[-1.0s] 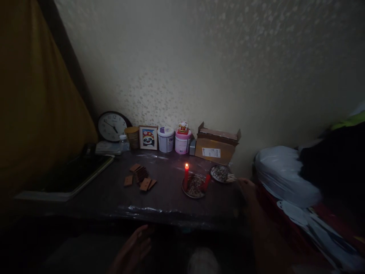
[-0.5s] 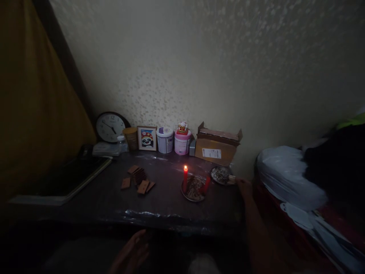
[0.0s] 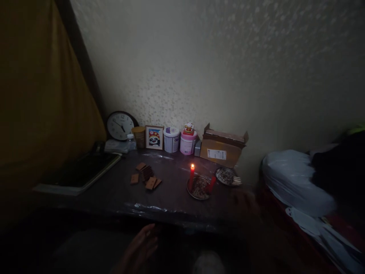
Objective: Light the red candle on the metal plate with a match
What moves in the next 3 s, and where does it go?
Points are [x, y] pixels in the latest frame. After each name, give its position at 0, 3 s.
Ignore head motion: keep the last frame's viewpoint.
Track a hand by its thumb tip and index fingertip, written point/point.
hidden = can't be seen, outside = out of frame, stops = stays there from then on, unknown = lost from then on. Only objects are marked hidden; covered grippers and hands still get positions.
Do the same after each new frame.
left hand: [142, 243]/[149, 230] [155, 231]/[161, 218]
right hand: [235, 193]/[233, 194] [167, 237]/[167, 227]

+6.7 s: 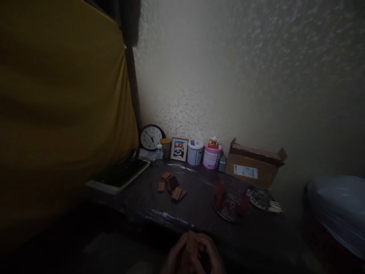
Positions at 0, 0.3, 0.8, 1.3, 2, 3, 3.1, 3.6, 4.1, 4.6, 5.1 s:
small brown matchbox: [192, 245] [190, 248] [191, 247] [192, 247] [195, 243] [197, 257] [197, 257] [191, 259] [189, 262] [188, 264] [189, 269]
left hand: [186, 236]/[196, 243] [183, 240]/[193, 239] [186, 238]/[193, 236] [187, 238]/[195, 234] [189, 235]/[195, 230] [191, 245]/[203, 242] [190, 246]/[202, 242] [189, 247]/[199, 246] [188, 245]/[198, 245] [189, 248]/[198, 245] [193, 254]/[198, 248]
right hand: [194, 254]/[195, 241] [193, 256]/[193, 242] [194, 256]/[193, 240] [195, 256]/[195, 237] [196, 250]/[197, 231] [206, 241]/[205, 244] [207, 240]/[206, 243] [203, 248]/[200, 251] [200, 252]/[198, 255] [200, 256]/[197, 259] [200, 258]/[197, 266]

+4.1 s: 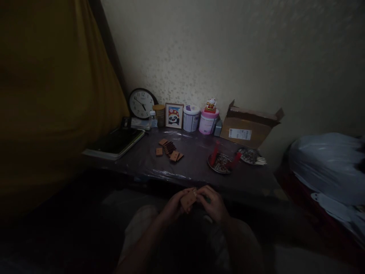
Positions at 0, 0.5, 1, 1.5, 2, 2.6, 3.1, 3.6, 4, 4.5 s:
small brown matchbox: [188, 200] [188, 202] [188, 204] [188, 204] [189, 203] [190, 198] [187, 195] [185, 193] [189, 190] [189, 191]
left hand: [187, 190]/[195, 190] [188, 192]/[195, 190] [191, 195]/[195, 192] [191, 196]/[195, 193] [191, 196]/[195, 192] [190, 191]/[194, 187] [187, 188]/[191, 180] [185, 184]/[186, 183] [187, 185]/[188, 183] [192, 194]/[192, 187]
right hand: [197, 194]/[195, 196] [197, 196]/[194, 198] [197, 197]/[195, 202] [196, 198]/[192, 200] [200, 194]/[198, 198] [199, 190]/[198, 191] [205, 185]/[206, 187] [186, 201]/[189, 186] [191, 195]/[192, 186] [195, 193]/[195, 185]

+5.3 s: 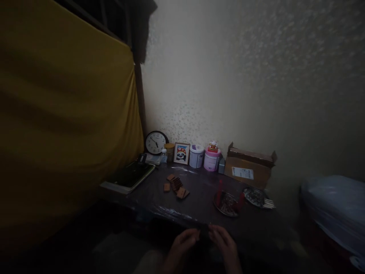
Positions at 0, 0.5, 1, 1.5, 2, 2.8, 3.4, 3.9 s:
small brown matchbox: [195, 235] [196, 236] [197, 237] [199, 226] [199, 227] [198, 225] stops
wooden matchstick: [209, 231] [213, 231] [214, 227] [205, 223] [207, 223] [205, 224] [205, 221] [215, 219]
right hand: [214, 231]/[212, 228] [218, 232]/[214, 229] [219, 227]/[216, 225] [213, 232]/[208, 225] [215, 232]/[207, 225] [213, 232]/[207, 227] [213, 228]/[208, 224] [219, 219]/[214, 218]

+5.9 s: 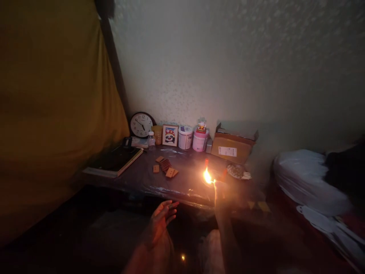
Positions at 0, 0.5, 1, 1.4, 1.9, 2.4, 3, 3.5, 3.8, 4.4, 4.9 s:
wooden matchstick: [212, 181] [215, 178] [214, 175] [215, 170] [214, 165] [214, 161] stops
left hand: [167, 206]/[170, 202] [164, 211]/[167, 207] stops
right hand: [219, 183]/[221, 178] [223, 178]/[225, 173] [220, 176]/[219, 175] [219, 172]/[220, 173] [219, 168]/[220, 168] [218, 163]/[219, 164] [215, 160]/[216, 162] stops

